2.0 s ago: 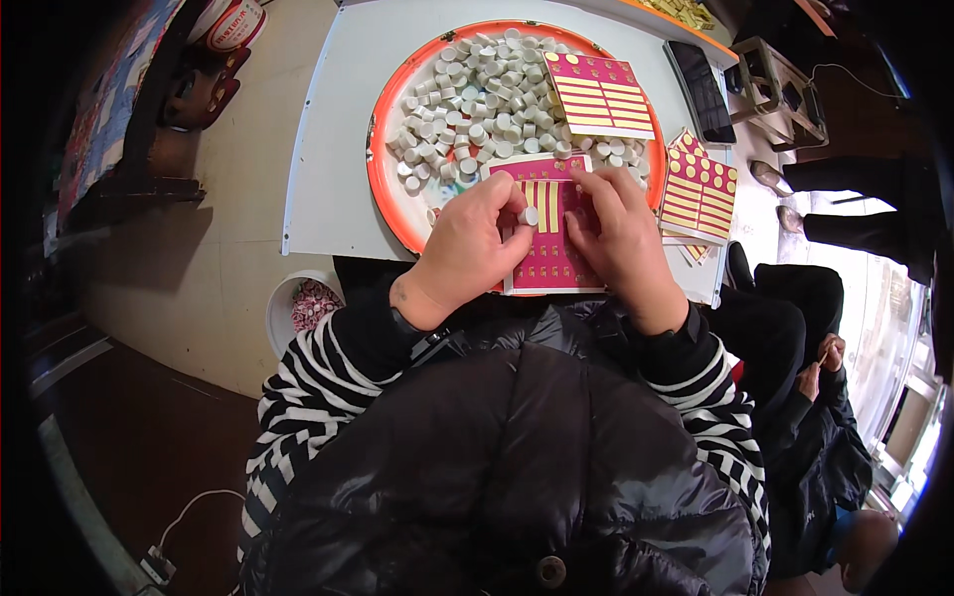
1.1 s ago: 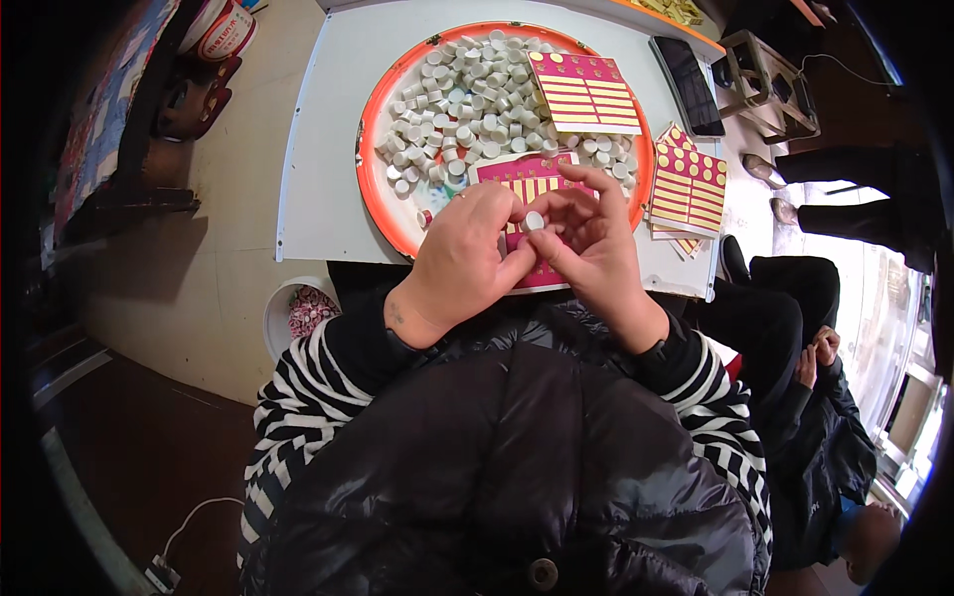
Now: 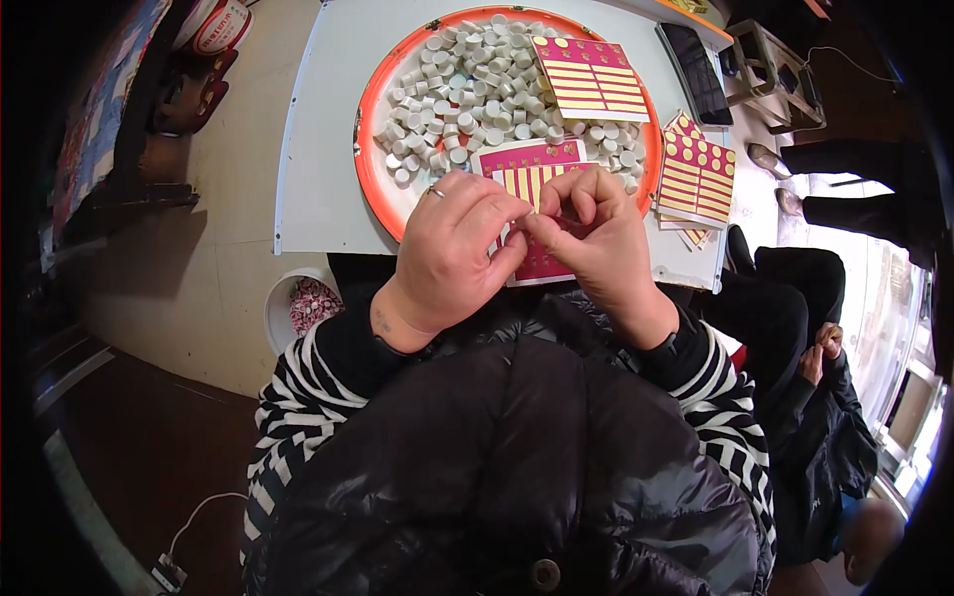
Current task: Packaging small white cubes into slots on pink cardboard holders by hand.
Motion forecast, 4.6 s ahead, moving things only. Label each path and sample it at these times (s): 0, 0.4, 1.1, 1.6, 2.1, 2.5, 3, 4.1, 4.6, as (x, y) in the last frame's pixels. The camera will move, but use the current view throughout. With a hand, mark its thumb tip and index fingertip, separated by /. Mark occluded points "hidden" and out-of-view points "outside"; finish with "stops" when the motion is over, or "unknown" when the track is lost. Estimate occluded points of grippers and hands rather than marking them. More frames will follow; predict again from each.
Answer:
pink and gold sticker sheet: (534, 194) (534, 194) (534, 194) (534, 194) (529, 224) (551, 233) (526, 225) (525, 264) (538, 232)
left hand: (516, 228)/(521, 212) (519, 237)/(521, 211) (510, 233)/(521, 219) (511, 234)/(512, 214) (444, 212)/(442, 197) (461, 210)/(455, 187) (493, 182)/(495, 176) (523, 222)/(526, 210) (502, 184)/(495, 186)
right hand: (527, 222)/(578, 212) (540, 215)/(562, 204) (538, 227)/(562, 214) (515, 244)/(526, 207) (547, 204)/(548, 165) (575, 204)/(589, 179) (569, 211)/(567, 181) (563, 218)/(566, 213) (570, 182)/(566, 158)

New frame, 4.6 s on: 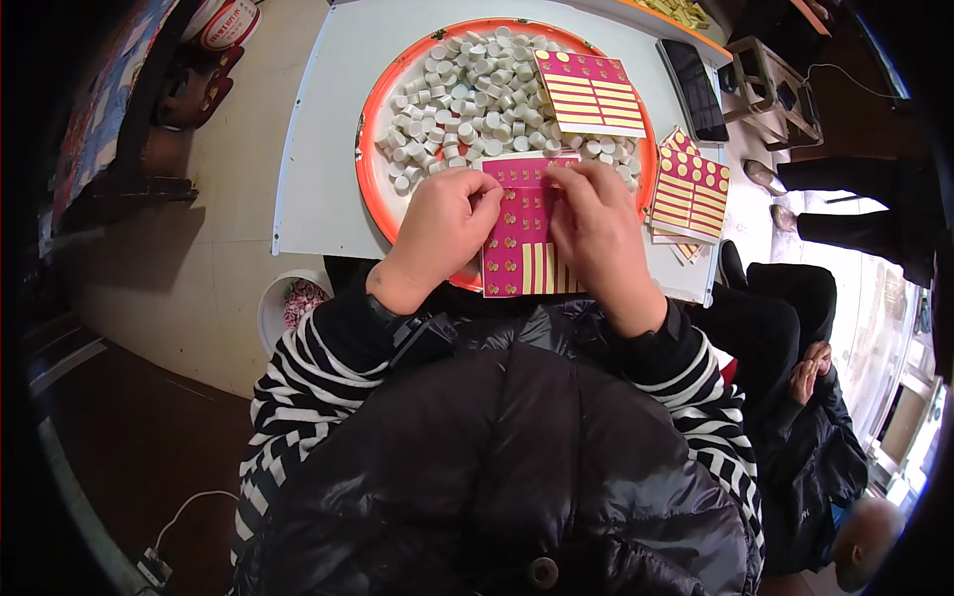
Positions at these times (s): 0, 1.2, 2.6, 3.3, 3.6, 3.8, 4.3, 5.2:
small white cylinder: hidden hidden (507, 227) (500, 215) (506, 225) (511, 233) (510, 206) hidden
pink sticker strip: hidden (541, 192) (527, 226) (516, 220) (514, 229) (511, 236) hidden hidden
left hand: (499, 195)/(492, 197) (435, 180)/(441, 160) (499, 235)/(510, 209) (493, 224)/(503, 197) (494, 233)/(509, 203) (514, 249)/(520, 217) (499, 196)/(497, 180) (447, 197)/(445, 178)
right hand: (566, 195)/(562, 171) (556, 234)/(568, 193) (514, 232)/(558, 223) (534, 228)/(555, 228) (531, 228)/(551, 225) (530, 228)/(538, 225) (509, 221)/(531, 215) (532, 217)/(547, 204)

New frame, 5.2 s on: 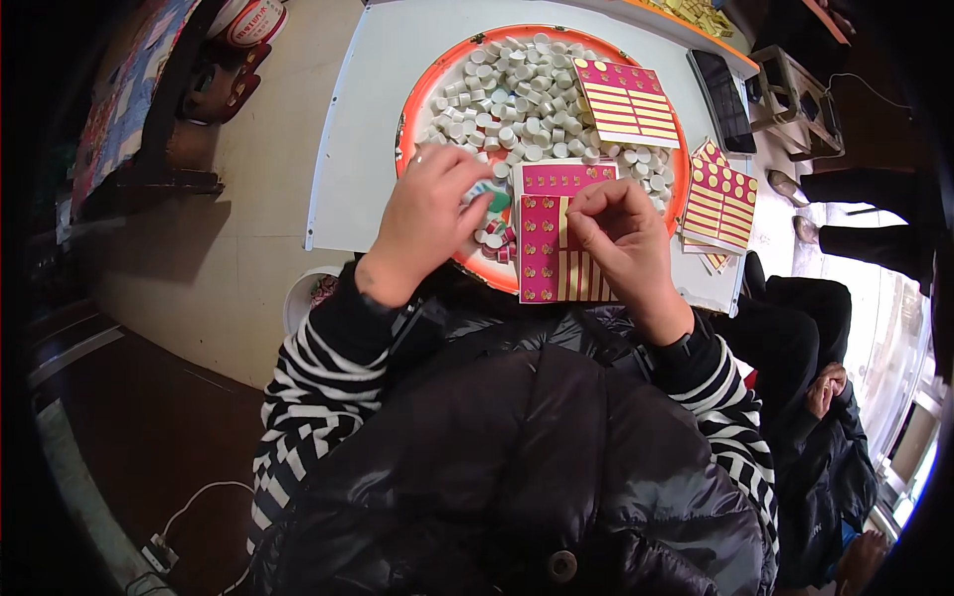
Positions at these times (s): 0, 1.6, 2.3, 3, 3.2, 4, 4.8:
pink sticker strip: hidden (606, 238) (554, 232) (556, 235) (552, 230) hidden hidden
left hand: (485, 199)/(484, 180) (553, 245)/(567, 217) (556, 248)/(567, 217) (559, 247)/(571, 218) (560, 252)/(566, 213) (522, 245)/(521, 238) (507, 208)/(497, 194)
right hand: (569, 222)/(585, 211) (571, 233)/(621, 229) (580, 225)/(589, 226) (578, 226)/(580, 226) (579, 226)/(578, 229) (559, 233)/(578, 218) (601, 210)/(598, 186)

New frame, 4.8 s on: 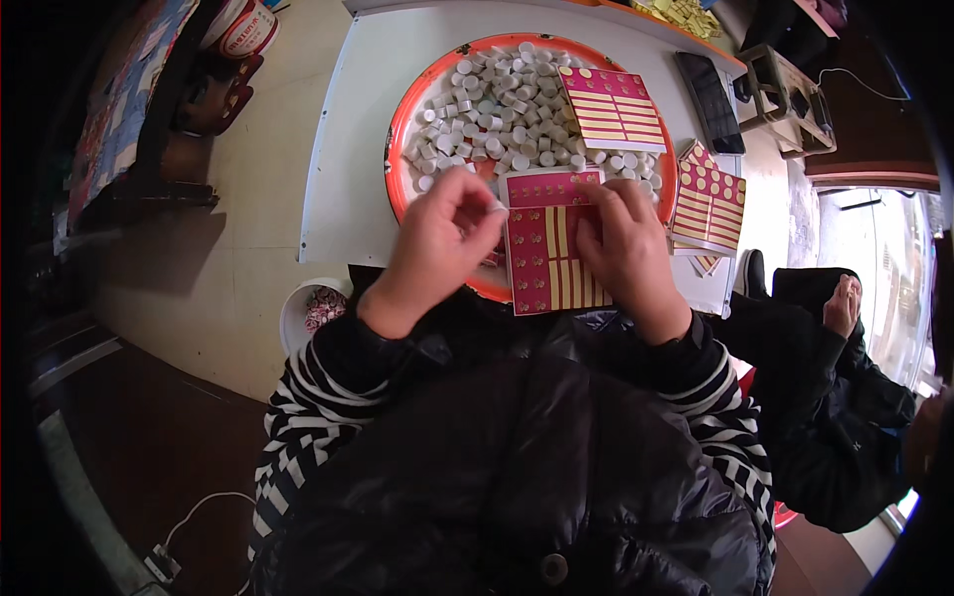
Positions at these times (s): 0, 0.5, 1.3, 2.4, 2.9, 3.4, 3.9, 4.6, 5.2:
small white cylinder: (496, 209) (550, 223) (551, 240) (547, 240) (551, 246) hidden hidden hidden hidden
pink sticker strip: hidden (583, 255) (568, 238) (552, 246) (550, 254) hidden hidden hidden hidden
left hand: (496, 218)/(486, 205) (543, 233)/(550, 212) (541, 251)/(551, 226) (523, 237)/(546, 223) (557, 268)/(554, 228) (489, 244)/(489, 231) (432, 209)/(434, 192) (534, 228)/(545, 212) (553, 239)/(551, 217)
right hand: (589, 217)/(586, 193) (590, 263)/(588, 249) (560, 245)/(609, 240) (558, 259)/(577, 251) (564, 261)/(572, 236) (553, 255)/(572, 213) (576, 241)/(588, 214) (585, 230)/(583, 203) (588, 237)/(580, 207)

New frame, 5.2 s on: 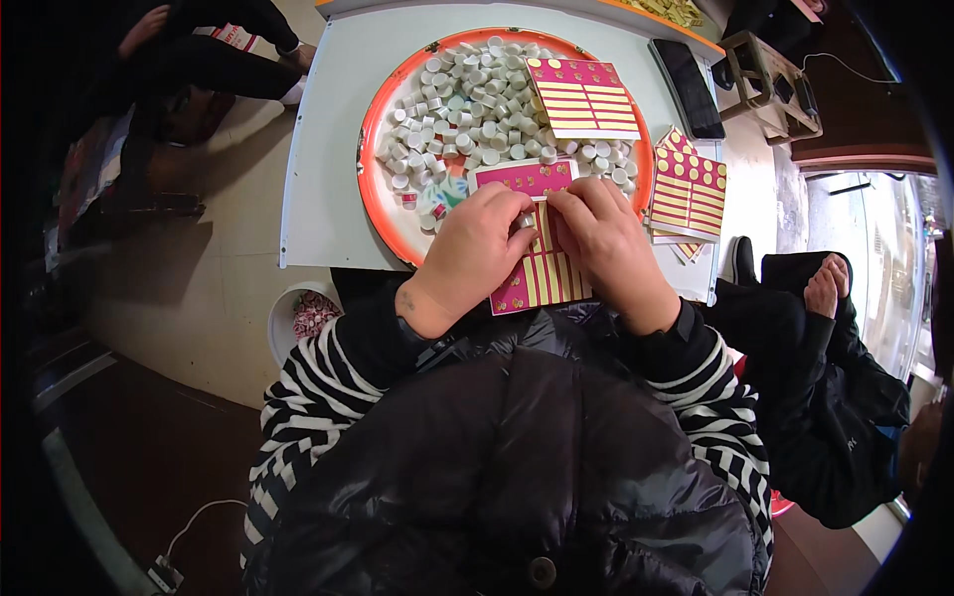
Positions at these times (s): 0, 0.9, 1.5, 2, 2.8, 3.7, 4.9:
pink sticker sheet with white border: (525, 179) (525, 179) (525, 179) (525, 179) (525, 179) (525, 179) (559, 175)
small white cylinder: (526, 221) (533, 236) (536, 243) (526, 230) (528, 222) hidden hidden
pink sticker strip: hidden (549, 237) (545, 242) (531, 235) (526, 232) hidden hidden
left hand: (529, 231)/(525, 210) (532, 243)/(529, 223) (535, 255)/(529, 229) (517, 235)/(525, 209) (532, 235)/(526, 193) (538, 216)/(533, 205) (544, 195)/(538, 185)
right hand: (564, 228)/(554, 197) (549, 240)/(600, 233) (553, 234)/(581, 230) (541, 249)/(571, 244) (535, 238)/(556, 234) (571, 213)/(566, 191) (621, 260)/(635, 248)

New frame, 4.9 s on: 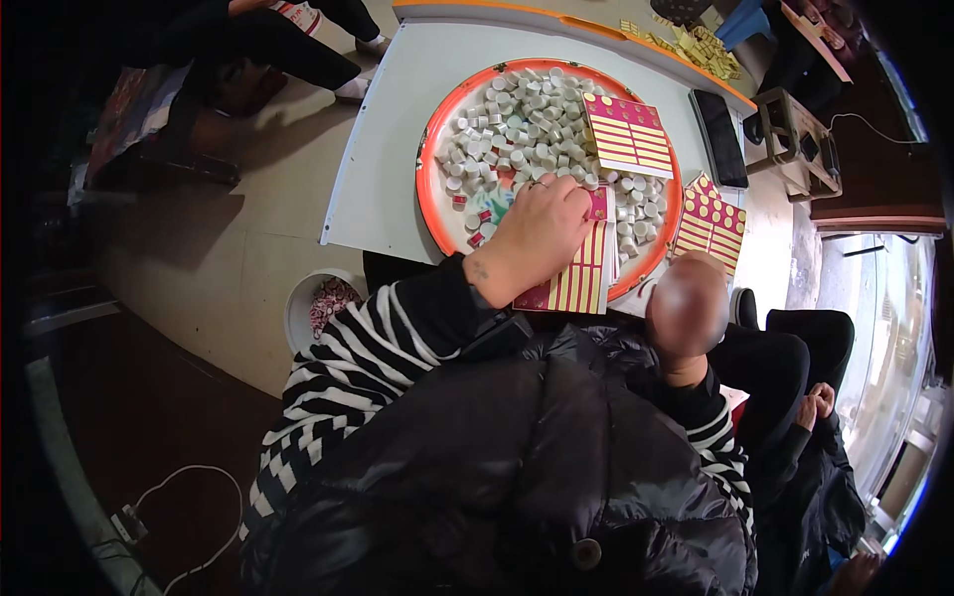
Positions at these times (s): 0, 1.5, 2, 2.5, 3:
pink sticker sheet with white border: (599, 203) (578, 213) stops
pink sticker strip: (644, 288) (594, 297) (582, 315) (580, 304) hidden
left hand: (582, 220)/(578, 210) (560, 301)/(578, 291) (564, 316)/(580, 309) (559, 293)/(580, 286) (586, 293)/(586, 252)
right hand: (644, 286)/(659, 275) (590, 304)/(626, 299) (596, 306)/(607, 300) (594, 301)/(606, 296) (586, 299)/(608, 269)

